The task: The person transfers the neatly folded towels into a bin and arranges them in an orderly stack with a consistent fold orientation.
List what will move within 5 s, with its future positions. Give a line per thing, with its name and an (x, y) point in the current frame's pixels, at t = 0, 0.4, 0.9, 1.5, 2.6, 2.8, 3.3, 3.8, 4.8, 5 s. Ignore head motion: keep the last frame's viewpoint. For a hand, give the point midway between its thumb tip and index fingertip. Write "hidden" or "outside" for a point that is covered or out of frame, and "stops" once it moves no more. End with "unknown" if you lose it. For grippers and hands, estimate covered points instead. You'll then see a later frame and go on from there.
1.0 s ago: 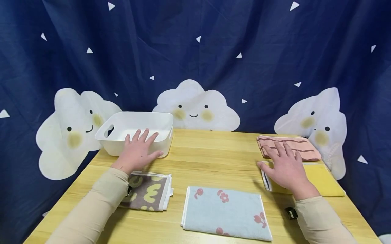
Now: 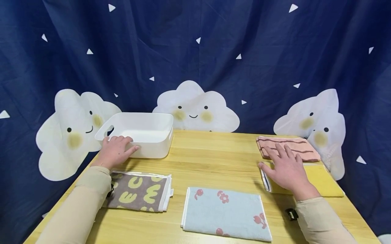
white plastic bin: (136, 134) (136, 134) (137, 135) (150, 137) (194, 140) (201, 141) (214, 140) stops
left hand: (133, 144) (131, 146) (133, 146) (148, 148) (196, 152) (203, 153) (217, 150) (220, 149) (187, 199) (187, 203)
right hand: (262, 156) (263, 156) (261, 155) (260, 155) (259, 155) (259, 155) (259, 155) (259, 156) (258, 203) (258, 206)

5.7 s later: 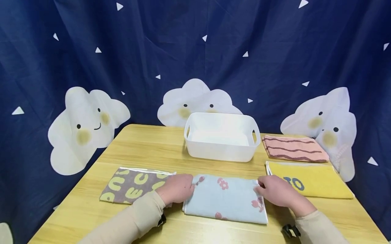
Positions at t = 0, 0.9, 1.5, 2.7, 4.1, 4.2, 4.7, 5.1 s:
light blue floral towel: (225, 199) (221, 154) (223, 125) (220, 139) stops
left hand: (190, 189) (188, 144) (194, 115) (196, 125) (183, 138) (180, 143) (163, 171) (156, 184)
right hand: (259, 191) (255, 148) (257, 120) (251, 125) (255, 129) stops

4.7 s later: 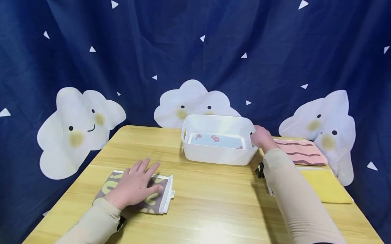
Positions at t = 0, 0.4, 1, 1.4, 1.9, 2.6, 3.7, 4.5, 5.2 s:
brown towel with yellow letters: (134, 193) (133, 193) (137, 192) (153, 189) (178, 188) (212, 189) (214, 189) stops
left hand: (159, 175) (151, 188) (157, 187) (172, 186) (196, 184) (228, 186) (200, 171) (183, 181) (182, 185)
right hand: (253, 132) (254, 132) (253, 132) (253, 132) (253, 132) (253, 132) (260, 154) (246, 184) (245, 186)

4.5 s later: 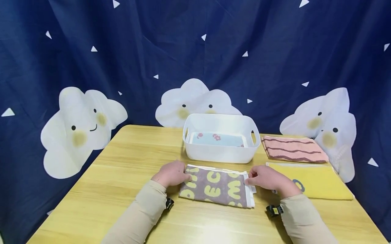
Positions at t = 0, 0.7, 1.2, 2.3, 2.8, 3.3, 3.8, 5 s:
brown towel with yellow letters: (217, 186) (217, 185) (217, 185) (219, 164) (221, 155) (222, 136) (222, 130) (219, 140)
left hand: (186, 179) (185, 183) (185, 184) (187, 158) (188, 151) (190, 132) (193, 125) (184, 127)
right hand: (248, 182) (247, 184) (244, 181) (251, 159) (254, 149) (254, 131) (250, 126) (252, 128)

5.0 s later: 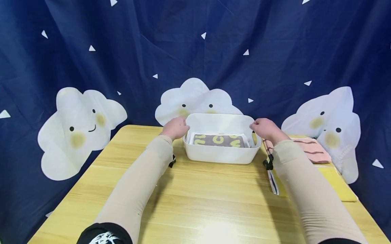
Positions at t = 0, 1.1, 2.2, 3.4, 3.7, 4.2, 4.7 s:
yellow towel with blue letters: (329, 183) (329, 183) (308, 184) (284, 184) (271, 184) (253, 183) (229, 183)
right hand: (253, 128) (264, 135) (295, 181) (268, 183) (256, 184) (238, 183) (214, 183)

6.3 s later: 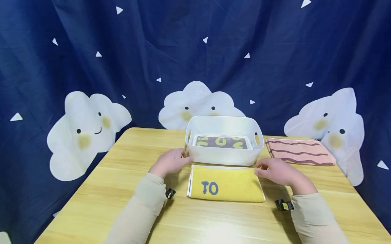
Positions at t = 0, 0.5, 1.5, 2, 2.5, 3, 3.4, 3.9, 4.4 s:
yellow towel with blue letters: (225, 184) (225, 184) (225, 183) (224, 179) (224, 170) (224, 164) (225, 155) (224, 138) (223, 131)
left hand: (188, 160) (188, 175) (192, 184) (191, 178) (188, 168) (189, 162) (189, 151) (191, 136) (193, 129)
right hand: (255, 172) (260, 177) (255, 181) (254, 176) (257, 169) (256, 161) (258, 154) (253, 135) (251, 128)

